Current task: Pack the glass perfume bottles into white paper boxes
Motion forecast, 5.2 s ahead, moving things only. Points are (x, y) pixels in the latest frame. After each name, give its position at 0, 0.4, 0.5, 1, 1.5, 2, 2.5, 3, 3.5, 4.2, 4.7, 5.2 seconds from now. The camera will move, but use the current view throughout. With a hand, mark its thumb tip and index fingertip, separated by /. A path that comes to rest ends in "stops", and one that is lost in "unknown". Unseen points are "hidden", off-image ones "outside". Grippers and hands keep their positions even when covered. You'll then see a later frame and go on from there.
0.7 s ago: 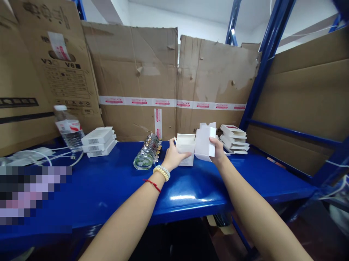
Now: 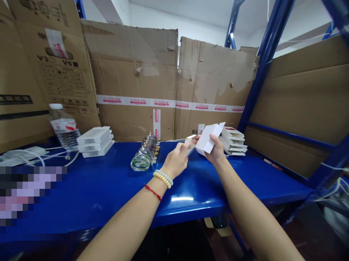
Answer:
white perfume box: (189, 146) (190, 151) (190, 151) (192, 150) (189, 149) (187, 149) (185, 152) (186, 152) (185, 152) (185, 153) (185, 153) (186, 156)
white cardboard insert: (209, 138) (206, 137) (206, 138) (205, 136) (200, 136) (195, 141) (186, 143) (186, 145) (185, 146) hidden hidden hidden
left hand: (184, 156)/(190, 143) (188, 159)/(192, 151) (189, 159)/(192, 151) (190, 162)/(191, 144) (188, 161)/(185, 139) (188, 160)/(182, 137) (183, 157)/(178, 141) (183, 157)/(178, 141) (184, 155)/(178, 139) (181, 147)/(182, 147) (180, 148)/(181, 150) (185, 147)/(184, 152)
right hand: (211, 133)/(202, 137) (198, 137)/(208, 133) (198, 137)/(208, 133) (195, 139)/(208, 132) (190, 142)/(202, 133) (192, 144)/(196, 135) (189, 147)/(189, 148) (193, 144)/(194, 144) (189, 148)/(192, 146) (189, 146)/(190, 149) (189, 147)/(191, 150) (186, 149)/(188, 152)

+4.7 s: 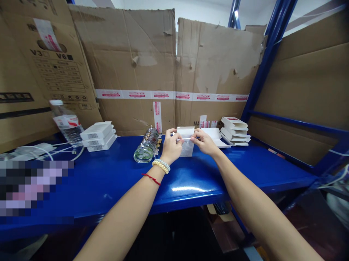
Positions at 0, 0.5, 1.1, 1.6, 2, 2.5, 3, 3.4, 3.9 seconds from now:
white perfume box: (186, 144) (187, 148) (185, 146) (191, 135) (190, 132) (166, 110) (95, 123) (105, 120) (93, 124)
left hand: (181, 140)/(182, 142) (185, 139)/(185, 143) (183, 139)/(182, 140) (194, 148)/(178, 127) (190, 149)/(181, 131) (166, 129)/(155, 114) (104, 125)/(84, 126) (109, 114)/(90, 112) (186, 135)/(186, 131)
right hand: (189, 138)/(192, 142) (186, 140)/(189, 143) (189, 138)/(193, 140) (199, 127)/(201, 131) (201, 127)/(203, 128) (217, 121)/(211, 123) (199, 128)/(198, 129) (214, 126)/(213, 128) (205, 138)/(205, 138)

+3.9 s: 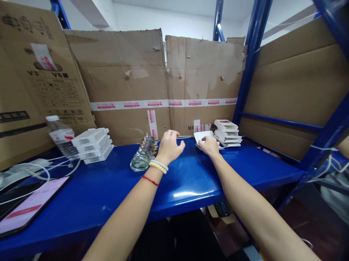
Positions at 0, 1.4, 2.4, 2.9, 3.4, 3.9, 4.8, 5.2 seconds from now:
white perfume box: (226, 125) (177, 132) (176, 138) (181, 140) stops
left hand: (180, 140)/(179, 137) (173, 135)/(181, 139) (172, 139)/(164, 131) (174, 141)/(176, 134) (176, 140)/(174, 135) stops
right hand: (199, 141)/(200, 142) (180, 142)/(183, 147) (186, 144)/(185, 134) (188, 145)/(186, 137) (191, 142)/(186, 134) (189, 138)/(189, 135) stops

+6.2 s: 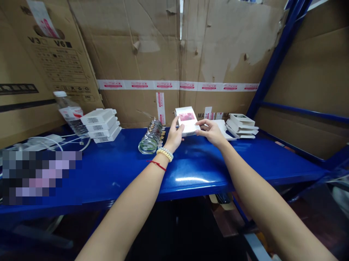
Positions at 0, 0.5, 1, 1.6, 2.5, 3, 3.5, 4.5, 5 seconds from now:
white perfume box: (187, 120) (188, 129) (189, 129) (184, 126) hidden hidden (180, 120) stops
white cardboard insert: (221, 128) (212, 127) (212, 125) (212, 122) (190, 120) (193, 117) (205, 122) (194, 123) (198, 125)
left hand: (185, 125)/(178, 117) (185, 142)/(182, 133) (184, 138)/(179, 125) (182, 134)/(172, 121) (183, 123)/(184, 120) (188, 123)/(186, 117) (198, 138)/(196, 123) (205, 141)/(193, 126) (203, 136)/(193, 123)
right hand: (195, 131)/(198, 126) (208, 128)/(207, 127) unknown

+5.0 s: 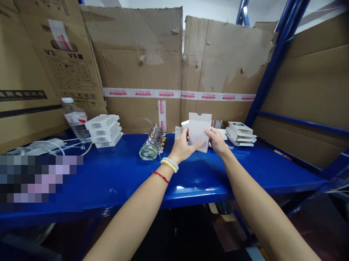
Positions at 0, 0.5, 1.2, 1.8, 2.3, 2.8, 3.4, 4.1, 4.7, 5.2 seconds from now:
white perfume box: (182, 128) (182, 128) (182, 128) (182, 128) (185, 133) (187, 135) (191, 137) (196, 137) stops
white cardboard insert: (199, 133) (199, 130) (198, 130) (201, 129) (203, 131) (205, 133) (220, 127) (215, 126) (211, 126) (208, 126)
left hand: (203, 143)/(193, 131) (198, 138)/(192, 131) (195, 138)/(189, 133) (200, 143)/(195, 135) (180, 138)/(171, 130) unknown
right hand: (204, 130)/(198, 132) (203, 126)/(200, 123) (204, 127)/(201, 123) (192, 137)/(201, 121) (203, 129)/(203, 127) (208, 128)/(198, 128) (231, 121)/(213, 119) (212, 124)/(211, 122) (203, 127)/(219, 118) (196, 131)/(214, 121)

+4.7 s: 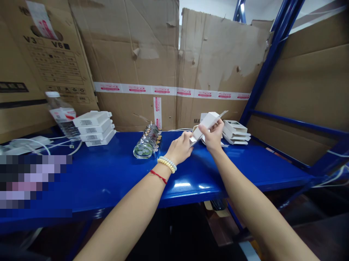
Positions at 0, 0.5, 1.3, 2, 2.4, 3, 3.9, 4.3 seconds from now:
white cardboard insert: (207, 125) (204, 124) (202, 124) (203, 124) (204, 124) (200, 125) (196, 129) (195, 131)
left hand: (190, 147)/(191, 137) (189, 145)/(188, 133) (186, 146)/(187, 130) (188, 146)/(187, 131) (192, 147)/(188, 131) (190, 145)/(186, 129) (192, 145)/(183, 133) (192, 142)/(184, 134)
right hand: (199, 126)/(215, 116) (192, 130)/(209, 119) (189, 131)/(207, 120) (190, 130)/(210, 118) (191, 129)/(210, 120) (188, 131)/(204, 121) unknown

